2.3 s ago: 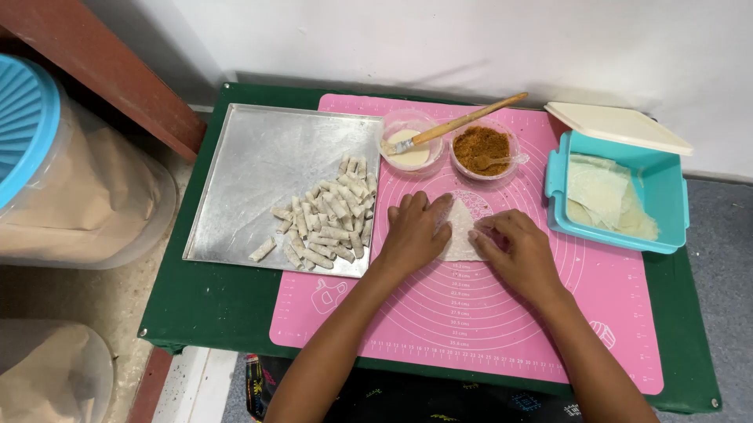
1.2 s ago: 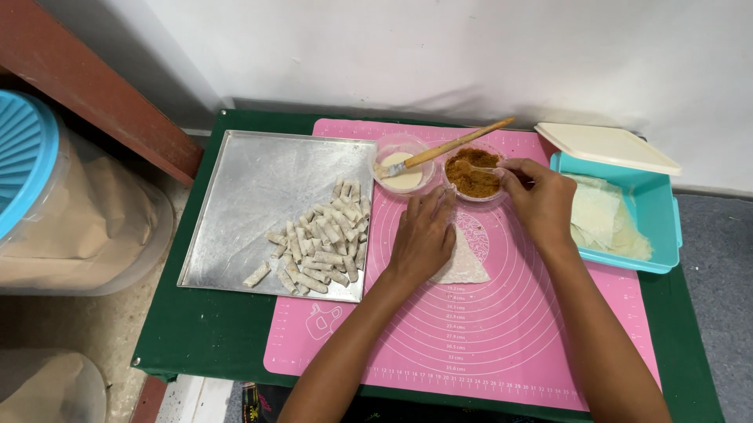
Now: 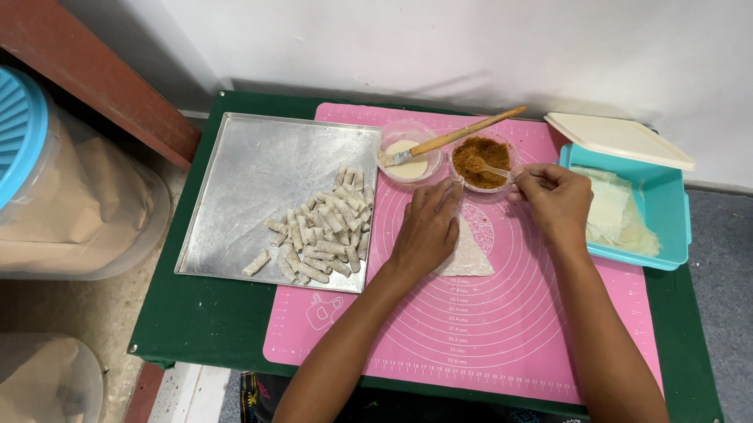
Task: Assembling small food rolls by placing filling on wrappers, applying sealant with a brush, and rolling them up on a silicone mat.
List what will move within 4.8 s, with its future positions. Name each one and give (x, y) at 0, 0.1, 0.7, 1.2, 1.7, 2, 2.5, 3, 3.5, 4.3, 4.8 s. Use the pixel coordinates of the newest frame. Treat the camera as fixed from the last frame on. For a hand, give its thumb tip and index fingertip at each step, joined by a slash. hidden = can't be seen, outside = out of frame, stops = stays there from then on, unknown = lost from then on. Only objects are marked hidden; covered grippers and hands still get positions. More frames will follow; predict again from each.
small clear plastic spoon: (492, 169) (494, 169) (481, 251) (478, 254) (478, 255) (477, 258) (485, 250) (484, 253) (490, 246) (500, 181) (499, 178)
left hand: (452, 223)/(461, 188) (450, 224)/(457, 188) (449, 265)/(447, 243) (453, 266)/(446, 247) (452, 267)/(443, 252) (454, 268)/(444, 252) (451, 267)/(448, 252) (450, 267)/(445, 251) (447, 261)/(449, 252) (469, 240)/(471, 186) (462, 231)/(452, 185)
right hand: (515, 177)/(516, 171) (518, 176)/(519, 168) (505, 256)/(506, 248) (500, 261)/(504, 255) (503, 261)/(504, 261) (500, 264)/(501, 265) (513, 259)/(514, 254) (508, 260)/(511, 254) (516, 255)/(517, 249) (510, 205)/(513, 184) (518, 198)/(518, 173)

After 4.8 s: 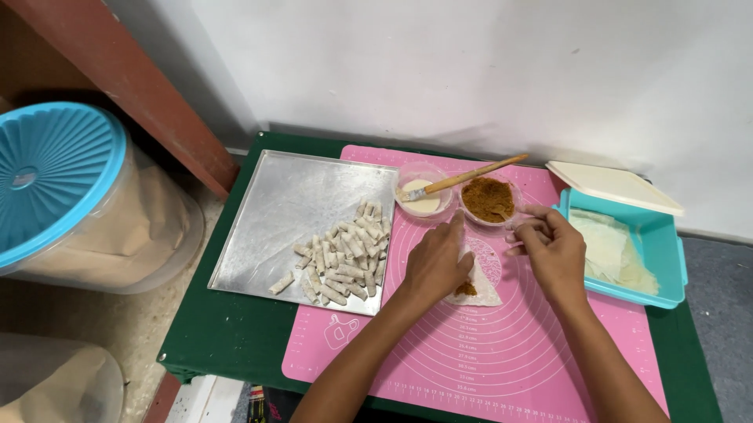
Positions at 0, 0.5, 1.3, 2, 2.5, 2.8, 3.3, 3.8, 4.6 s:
wooden-handled pastry brush: (464, 176) (464, 176) (485, 201) (548, 243) (549, 259) (551, 264) (547, 263) (557, 264) (504, 184)
thin white triangular wrapper: (478, 286) (478, 286) (478, 286) (478, 286) (473, 285) (472, 284) (471, 282) (470, 279) (462, 280)
left hand: (469, 260)/(461, 218) (424, 246)/(414, 210) (433, 247)/(420, 212) (436, 246)/(437, 228) (455, 267)/(451, 264) (455, 267)/(453, 259) (454, 268)/(450, 262) (453, 269)/(450, 261) (427, 244)/(421, 214)
right hand: (519, 231)/(519, 209) (476, 181)/(484, 173) (505, 198)/(507, 199) (580, 242)/(574, 244) (573, 259)/(568, 261) (579, 261)/(573, 267) (574, 264)/(573, 265) (588, 265)/(589, 268) (534, 176)/(527, 184)

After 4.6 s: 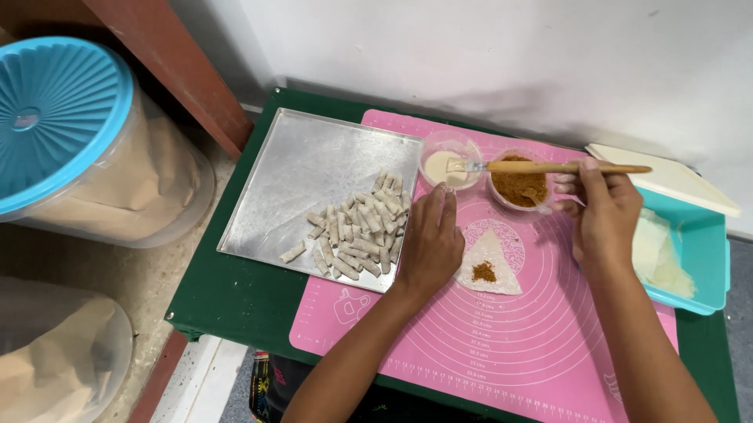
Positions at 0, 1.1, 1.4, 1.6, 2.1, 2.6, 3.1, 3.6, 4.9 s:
wooden-handled pastry brush: (548, 167) (502, 155) stops
thin white triangular wrapper: (488, 267) (483, 251) (486, 254) (489, 261) (494, 264) (489, 261) stops
left hand: (453, 225)/(450, 192) (453, 231)/(453, 222) (460, 239)/(462, 231) (472, 264)/(473, 251) (478, 281)/(476, 264) (477, 280)/(475, 259) (481, 284)/(473, 261) (474, 294)/(472, 281) (478, 276)/(469, 274)
right hand: (585, 160)/(575, 168) (448, 277)/(464, 272) (467, 272)/(473, 273) (488, 279)/(495, 285) (507, 284)/(532, 283) (498, 282)/(509, 274) (487, 283)/(491, 280) (497, 278)/(499, 268) (491, 277)/(502, 283)

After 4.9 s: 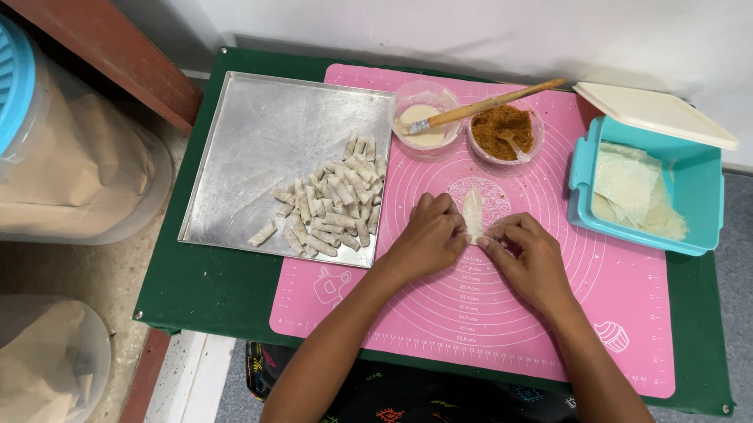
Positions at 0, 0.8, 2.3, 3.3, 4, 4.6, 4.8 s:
left hand: (463, 240)/(454, 239) (460, 241)/(458, 240) (463, 233)/(463, 224) (465, 223)/(466, 215) (464, 225)/(462, 226) (464, 223)/(467, 216) (465, 221)/(466, 213)
right hand: (476, 242)/(489, 246) (478, 249)/(481, 239) (483, 227)/(484, 225) (480, 225)/(481, 212) stops

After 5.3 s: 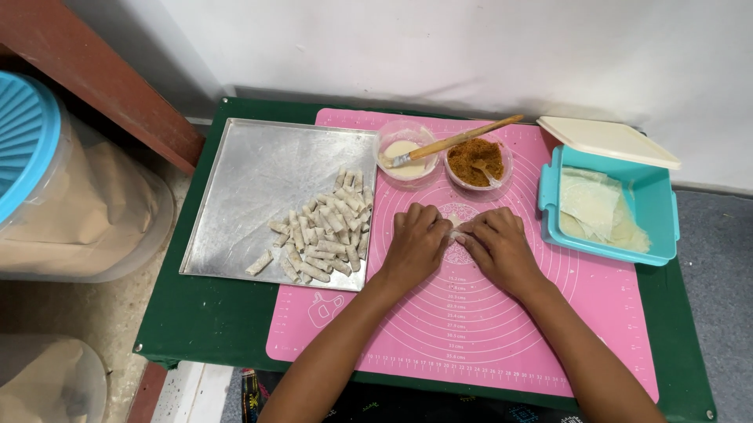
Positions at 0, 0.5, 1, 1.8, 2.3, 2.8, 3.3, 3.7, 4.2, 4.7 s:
thin white triangular wrapper: (454, 228) (456, 230) (455, 229) (455, 224) (458, 219) (457, 212) (446, 209) (355, 195) hidden hidden
left hand: (447, 240)/(446, 233) (447, 237)/(446, 229) (450, 242)/(448, 224) (446, 229)/(445, 230) (444, 229)/(449, 220) (444, 214)/(445, 215) (433, 222)/(433, 197) (339, 219)/(327, 200) (330, 231)/(314, 219) (412, 236)/(413, 236)
right hand: (461, 240)/(463, 234) (461, 238)/(463, 231) (463, 236)/(466, 228) (460, 233)/(461, 217) (465, 226)/(463, 219) (463, 225)/(459, 215) (451, 216)/(455, 208) (364, 200)/(368, 191) (342, 201)/(339, 201) (450, 227)/(447, 225)

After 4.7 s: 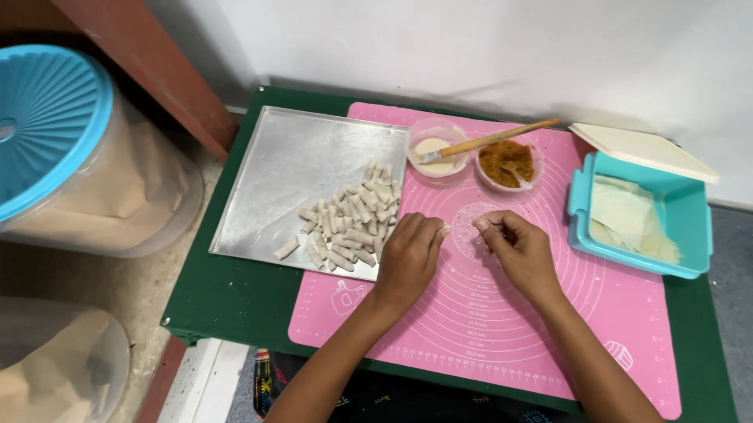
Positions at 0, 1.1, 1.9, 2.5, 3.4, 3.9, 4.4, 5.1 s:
thin white triangular wrapper: hidden (625, 213) (651, 228) (641, 208) (487, 237) (474, 236) (480, 238) (480, 238)
pile of small white rolls: (353, 222) (353, 222) (353, 222) (353, 222) (353, 222) (353, 222) (350, 217) (340, 209)
left hand: (444, 229)/(445, 229) (611, 239)/(612, 222) (644, 229)/(642, 227) (628, 197)/(624, 202) (469, 249)/(477, 209) (447, 245)/(451, 232) (368, 242)/(357, 224) (343, 211)/(331, 192)
right hand: (480, 224)/(477, 222) (638, 224)/(644, 228) (658, 213)/(662, 220) (661, 223)/(673, 208) (490, 246)/(494, 240) (475, 243)/(478, 233) (392, 235)/(396, 192) (361, 208)/(361, 183)

